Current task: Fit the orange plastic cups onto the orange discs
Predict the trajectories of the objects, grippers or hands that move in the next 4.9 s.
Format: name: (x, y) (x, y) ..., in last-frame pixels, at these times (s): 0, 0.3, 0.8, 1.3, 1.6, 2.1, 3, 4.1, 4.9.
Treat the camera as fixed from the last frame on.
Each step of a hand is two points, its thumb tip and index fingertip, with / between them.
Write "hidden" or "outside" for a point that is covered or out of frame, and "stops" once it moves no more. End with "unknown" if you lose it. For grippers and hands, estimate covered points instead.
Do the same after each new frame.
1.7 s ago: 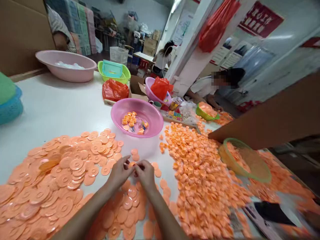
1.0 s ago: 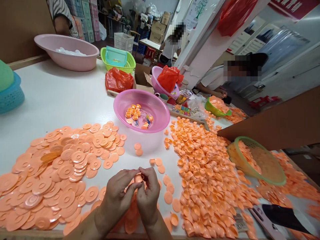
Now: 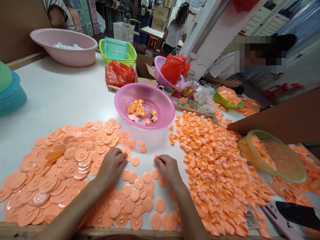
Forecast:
orange plastic cup: (156, 158) (156, 162) (146, 155) (140, 157) (142, 154) (139, 149) hidden hidden hidden
small orange disc: (127, 158) (133, 164) (140, 157) (139, 158) (142, 155) (139, 150) hidden hidden hidden
orange plastic cup: hidden hidden hidden hidden hidden hidden (172, 144) (135, 162) hidden
left hand: (125, 158)/(128, 157) (129, 162)/(130, 164) (135, 160)/(138, 156) (136, 158)/(137, 163) (138, 155)/(141, 156) (137, 145)/(137, 148) (126, 167)/(129, 169) (134, 163)/(131, 168) (132, 159)/(134, 160)
right hand: (156, 158)/(154, 161) (158, 160)/(156, 165) (146, 154)/(146, 154) (144, 155)/(144, 157) (145, 155)/(145, 157) (158, 151)/(155, 152) (170, 141)/(169, 142) (139, 163)/(137, 166) (168, 150)/(168, 148)

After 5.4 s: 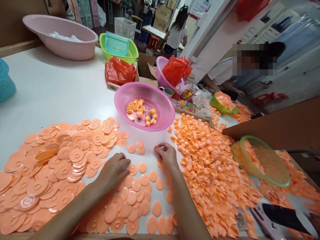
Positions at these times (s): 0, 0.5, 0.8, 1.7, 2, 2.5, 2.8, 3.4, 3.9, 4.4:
orange plastic cup: (157, 148) (136, 168) (132, 165) (133, 165) (129, 107) hidden hidden hidden hidden hidden
small orange disc: (133, 170) (133, 168) (131, 166) (132, 167) (129, 108) hidden hidden hidden hidden hidden
orange plastic cup: hidden hidden hidden hidden hidden (174, 139) (167, 152) (141, 157) (130, 160) (131, 156)
small orange disc: hidden hidden hidden hidden hidden (135, 149) (135, 153) (130, 160) (128, 160) (131, 156)
left hand: (127, 167)/(131, 167) (130, 168)/(129, 170) (129, 168)/(133, 166) (135, 169)/(133, 164) (134, 109)/(128, 105) (121, 122)/(120, 120) (126, 156)/(132, 153) (128, 160)/(129, 160) (127, 160)/(129, 158) (129, 157)/(129, 162)
right hand: (155, 147)/(158, 147) (138, 167)/(138, 168) (135, 167)/(136, 170) (136, 169)/(133, 164) (164, 159)/(162, 156) (174, 139)/(173, 135) (170, 150)/(165, 148) (144, 157)/(143, 158) (133, 160)/(133, 162) (132, 158)/(132, 161)

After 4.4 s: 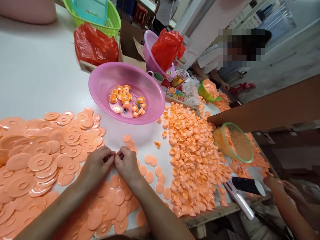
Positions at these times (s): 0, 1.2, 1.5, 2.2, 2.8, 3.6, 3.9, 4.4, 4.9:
orange plastic cup: hidden (131, 160) (121, 164) (120, 161) hidden hidden hidden hidden hidden
orange plastic cup: hidden hidden hidden hidden (161, 138) (117, 160) (110, 161) (109, 158) (111, 84)
small orange disc: hidden hidden hidden hidden (92, 170) (108, 162) (108, 163) (108, 159) (111, 85)
left hand: (114, 156)/(114, 160) (114, 168)/(119, 163) (115, 165)/(115, 169) (117, 164)/(117, 167) (88, 160)/(88, 165) (103, 164)/(111, 153) (105, 164)/(107, 167) (108, 158)/(108, 162) (111, 81)/(106, 80)
right hand: (118, 156)/(117, 159) (135, 159)/(133, 159) (126, 162)/(124, 165) (121, 163)/(119, 166) (161, 137)/(160, 136) (121, 157)/(119, 159) (115, 158)/(113, 161) (114, 158)/(112, 161) (167, 151)/(165, 149)

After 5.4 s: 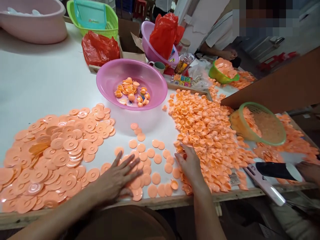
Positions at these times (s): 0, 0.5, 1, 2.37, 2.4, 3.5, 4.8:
orange plastic cup: (174, 185) hidden hidden (154, 185) (149, 185) (140, 180) (135, 183)
small orange disc: hidden (140, 193) (136, 181) (136, 181) (136, 181) (140, 180) (134, 183)
left hand: (133, 189)/(142, 172) (140, 200)/(152, 179) (111, 184)/(120, 171) (129, 185)/(132, 180) (130, 185)/(133, 180) (134, 172)/(131, 178) (132, 185)/(136, 180)
right hand: (177, 152)/(179, 144) (165, 166)/(162, 158) (158, 181)/(155, 179) (157, 180)/(156, 183) (152, 180)/(151, 183) (148, 179)/(146, 184) (138, 180)/(139, 185)

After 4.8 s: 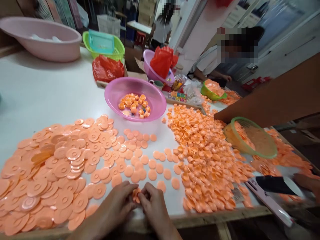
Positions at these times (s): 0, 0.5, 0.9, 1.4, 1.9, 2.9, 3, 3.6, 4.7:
orange plastic cup: (137, 195) (136, 188) (133, 100) hidden hidden hidden hidden hidden hidden
small orange disc: (135, 196) (136, 188) (133, 101) hidden hidden hidden hidden hidden hidden
orange plastic cup: hidden hidden hidden (187, 185) (175, 196) (147, 191) (135, 189) (131, 184) hidden
smooth orange disc: hidden hidden (93, 212) (123, 201) (122, 209) (132, 204) stops
left hand: (134, 198)/(138, 193) (136, 192)/(132, 199) (137, 103)/(137, 104) (126, 183)/(131, 178) (127, 180)/(130, 173) (125, 189)/(130, 185) (127, 189)/(131, 187) (131, 186)/(127, 194) (112, 189)/(115, 192)
right hand: (140, 192)/(141, 198) (137, 190)/(138, 198) (163, 178)/(160, 174) (185, 182)/(182, 182) (178, 193)/(174, 191) (150, 189)/(149, 194) (139, 187)/(139, 192) (136, 185)/(136, 193) (165, 172)/(163, 173)

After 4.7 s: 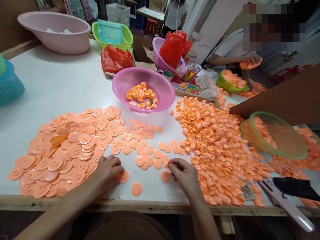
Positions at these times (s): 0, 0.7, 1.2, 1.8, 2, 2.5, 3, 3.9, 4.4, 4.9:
orange plastic cup: (167, 164) (133, 170) (130, 163) hidden hidden hidden hidden hidden hidden hidden
small orange disc: (123, 177) (133, 171) (130, 164) hidden hidden hidden hidden hidden hidden hidden
orange plastic cup: hidden hidden hidden (186, 177) (179, 172) (144, 159) (135, 169) (142, 95) hidden hidden
small orange disc: hidden hidden hidden hidden hidden (132, 166) (133, 170) (142, 96) hidden hidden
orange plastic cup: hidden hidden hidden hidden hidden hidden hidden (190, 175) (150, 173) (138, 171)
small orange disc: hidden hidden hidden hidden hidden hidden hidden (121, 173) (134, 175) (137, 172)
left hand: (119, 175)/(121, 177) (131, 171)/(130, 176) (130, 158)/(128, 164) (118, 150)/(123, 144) (121, 165)/(126, 154) (125, 168)/(129, 164) (130, 167)/(133, 169) (145, 96)/(145, 94) (129, 175)/(129, 181) (137, 172)/(137, 176)
right hand: (170, 163)/(168, 164) (137, 173)/(136, 178) (142, 171)/(139, 173) (187, 174)/(185, 172) (181, 169)/(179, 170) (144, 157)/(142, 157) (139, 169)/(138, 171) (195, 173)/(190, 169) (153, 170)/(151, 171) (143, 172)/(142, 177)

